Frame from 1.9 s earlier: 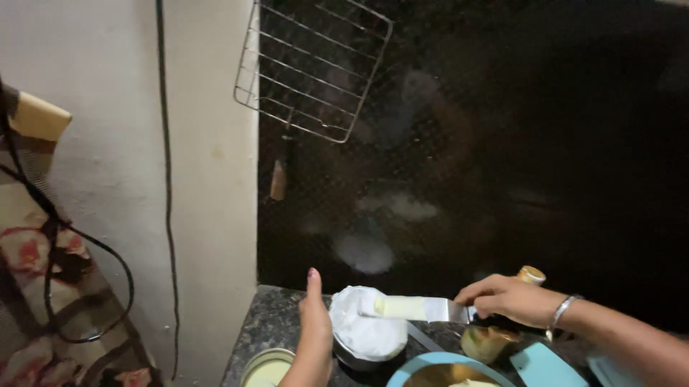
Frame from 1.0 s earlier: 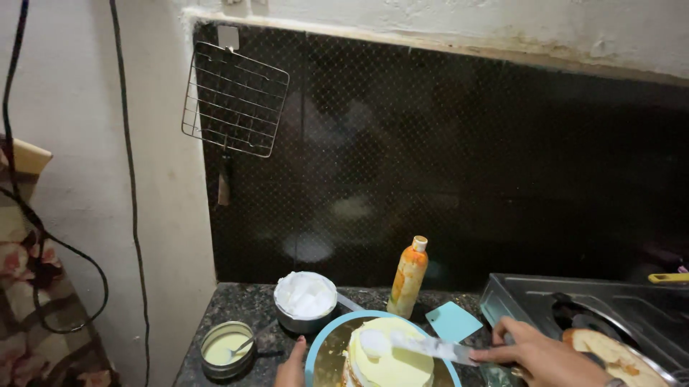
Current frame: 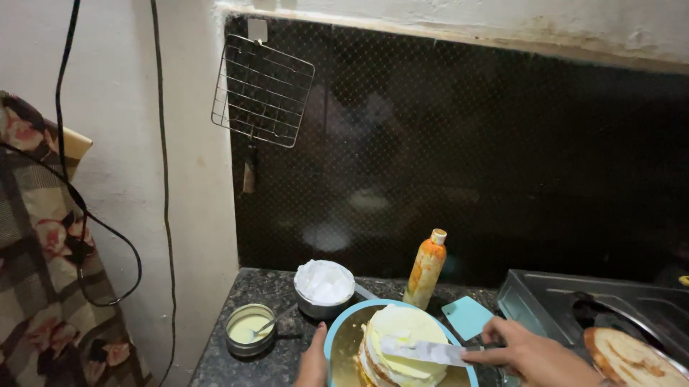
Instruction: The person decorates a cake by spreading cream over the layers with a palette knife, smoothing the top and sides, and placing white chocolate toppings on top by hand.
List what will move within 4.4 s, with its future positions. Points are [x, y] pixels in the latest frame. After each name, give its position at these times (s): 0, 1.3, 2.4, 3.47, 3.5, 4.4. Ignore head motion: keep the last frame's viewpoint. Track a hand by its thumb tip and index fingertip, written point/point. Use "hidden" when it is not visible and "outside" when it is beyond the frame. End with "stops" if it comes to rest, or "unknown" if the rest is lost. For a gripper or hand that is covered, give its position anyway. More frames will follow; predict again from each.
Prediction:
palette knife with black handle: [452, 355] [453, 348] [412, 275] [370, 288] [367, 290] [338, 272]
left hand: [322, 324]/[334, 339] [336, 341]/[332, 357] [381, 294]/[386, 297] [324, 321]/[336, 296] [319, 325]/[331, 298] [308, 285]/[307, 336]
right hand: outside/[470, 361] [507, 384]/[455, 356] [426, 285]/[414, 258] [411, 259]/[406, 250] [415, 258]/[411, 248] [425, 326]/[417, 326]

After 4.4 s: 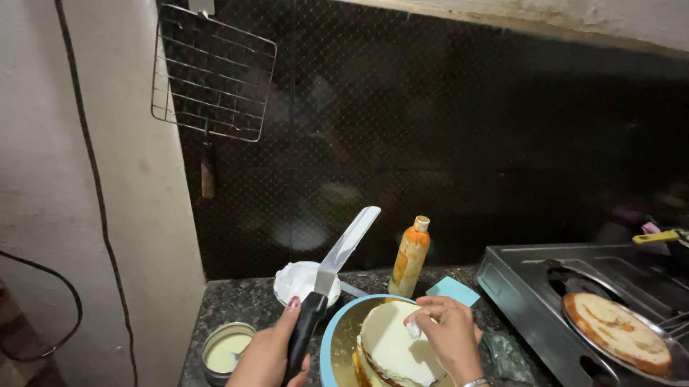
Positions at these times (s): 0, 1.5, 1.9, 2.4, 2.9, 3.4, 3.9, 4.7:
palette knife with black handle: [324, 281] [328, 281] [328, 285] [329, 287] [329, 285] [322, 234] [308, 255] [302, 276]
left hand: [293, 299]/[299, 358] [304, 293]/[312, 347] [305, 299]/[311, 353] [306, 302]/[312, 356] [307, 303]/[316, 352] [325, 259]/[335, 283] [234, 230]/[244, 238] [255, 250]/[257, 253]
right hand: [418, 320]/[409, 321] [428, 320]/[415, 318] [428, 327]/[426, 329] [442, 323]/[437, 330] [435, 318]/[438, 300] [332, 244]/[324, 233] [322, 272]/[312, 257] [317, 275]/[307, 257]

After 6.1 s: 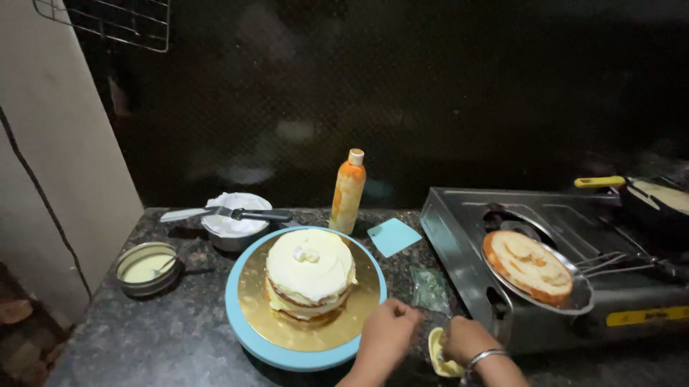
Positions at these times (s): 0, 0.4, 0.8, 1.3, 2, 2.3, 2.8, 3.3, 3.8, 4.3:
small yellow bowl: [442, 353] [429, 348] [429, 348] [413, 285] [257, 242] [244, 241] [240, 244] [245, 239] [250, 238] [258, 237]
handful of white chocolate pieces: hidden hidden hidden hidden [319, 231] [310, 241] [302, 227] [305, 224] [320, 224] [342, 228]
left hand: [417, 314]/[411, 321] [420, 326]/[432, 342] [419, 329]/[433, 341] [394, 251]/[407, 268] [228, 218]/[252, 231] [213, 220]/[238, 233] [210, 221]/[236, 233] [217, 215]/[248, 229] [220, 214]/[249, 229] [229, 213]/[255, 228]
right hand: [445, 348]/[450, 344] [439, 352]/[427, 342] [429, 351]/[427, 341] [408, 295]/[394, 261] [317, 226]/[310, 230] [303, 248]/[303, 246] [301, 233]/[300, 235] [303, 228]/[299, 231] [319, 227]/[315, 231] [346, 233]/[339, 235]

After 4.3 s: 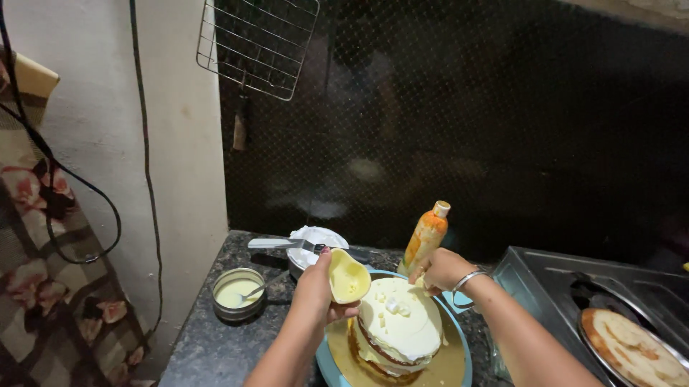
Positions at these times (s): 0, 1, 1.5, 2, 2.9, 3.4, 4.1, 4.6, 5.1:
small yellow bowl: [348, 277] [354, 280] [355, 280] [352, 280] [345, 282] [343, 282] [337, 277] stops
handful of white chocolate pieces: [421, 275] [435, 303] [427, 311] [421, 318] [412, 298] [423, 288] [410, 271] [393, 277] [382, 285]
left hand: [325, 251]/[343, 267] [332, 253]/[352, 271] [332, 253]/[352, 269] [329, 254]/[350, 270] [321, 256]/[342, 271] [319, 257]/[343, 271] [312, 252]/[338, 269] stops
right hand: [425, 282]/[416, 282] [437, 306]/[432, 307] [425, 315]/[425, 315] [418, 324]/[415, 320] [410, 305]/[414, 307] [428, 295]/[422, 293] [414, 275]/[414, 268] [394, 281]/[399, 278] [389, 288]/[384, 283]

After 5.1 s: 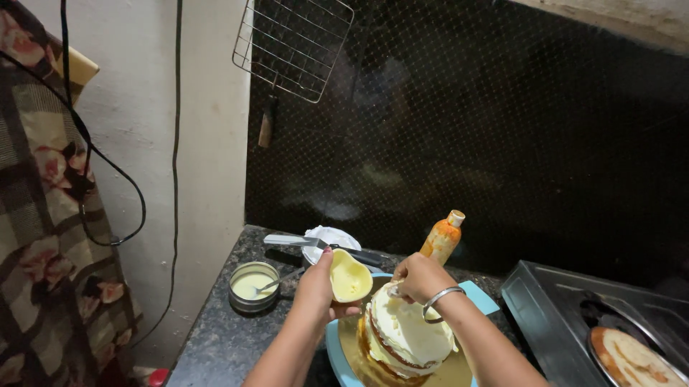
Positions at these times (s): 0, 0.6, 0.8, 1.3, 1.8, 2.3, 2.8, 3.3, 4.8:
small yellow bowl: [350, 277] [351, 277] [354, 277] [359, 280] [363, 280] [362, 281] [362, 282] [365, 280] [352, 277]
handful of white chocolate pieces: [396, 288] [400, 300] [411, 304] [416, 315] [422, 317] [420, 325] [431, 330] [437, 330] [409, 276]
left hand: [328, 250]/[348, 264] [330, 250]/[351, 266] [332, 250]/[354, 267] [338, 252]/[357, 270] [340, 253]/[361, 271] [341, 254]/[359, 269] [341, 254]/[361, 271] [344, 252]/[365, 270] [329, 251]/[350, 268]
right hand: [403, 292]/[397, 286] [402, 299]/[398, 300] [411, 308]/[411, 304] [416, 315]/[410, 315] [422, 319]/[418, 319] [417, 333]/[417, 330] [430, 332]/[422, 331] [446, 331]/[435, 333] [413, 278]/[407, 276]

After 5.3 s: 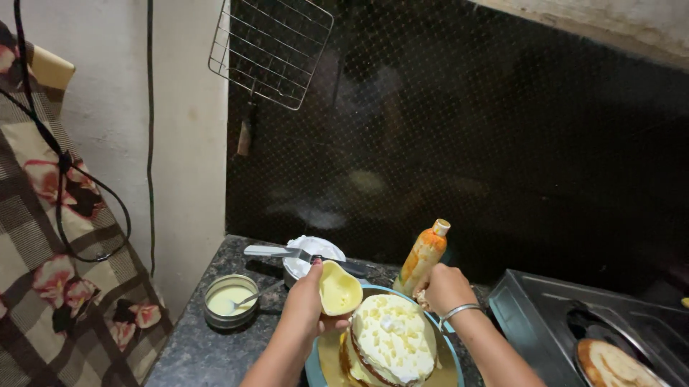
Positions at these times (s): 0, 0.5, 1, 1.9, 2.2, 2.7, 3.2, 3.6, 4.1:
small yellow bowl: [339, 289] [345, 291] [350, 292] [406, 259] [374, 257] [343, 294] [330, 324] [330, 330] [326, 318]
handful of white chocolate pieces: [422, 299] [423, 314] [415, 305] [401, 327] [395, 336] stops
left hand: [316, 263]/[336, 277] [324, 263]/[343, 283] [329, 265]/[345, 283] [416, 255]/[407, 252] [380, 250]/[368, 245] [338, 273]/[334, 274] [318, 301]/[318, 308] [318, 307]/[318, 315] [314, 295]/[317, 307]
right hand: [428, 294]/[418, 293] [430, 315]/[421, 309] [419, 308]/[412, 301] [407, 287]/[403, 276] [404, 318]/[404, 317] [419, 319]/[403, 307] [434, 369]/[437, 361] [426, 367]/[441, 360] [452, 355]/[450, 350]

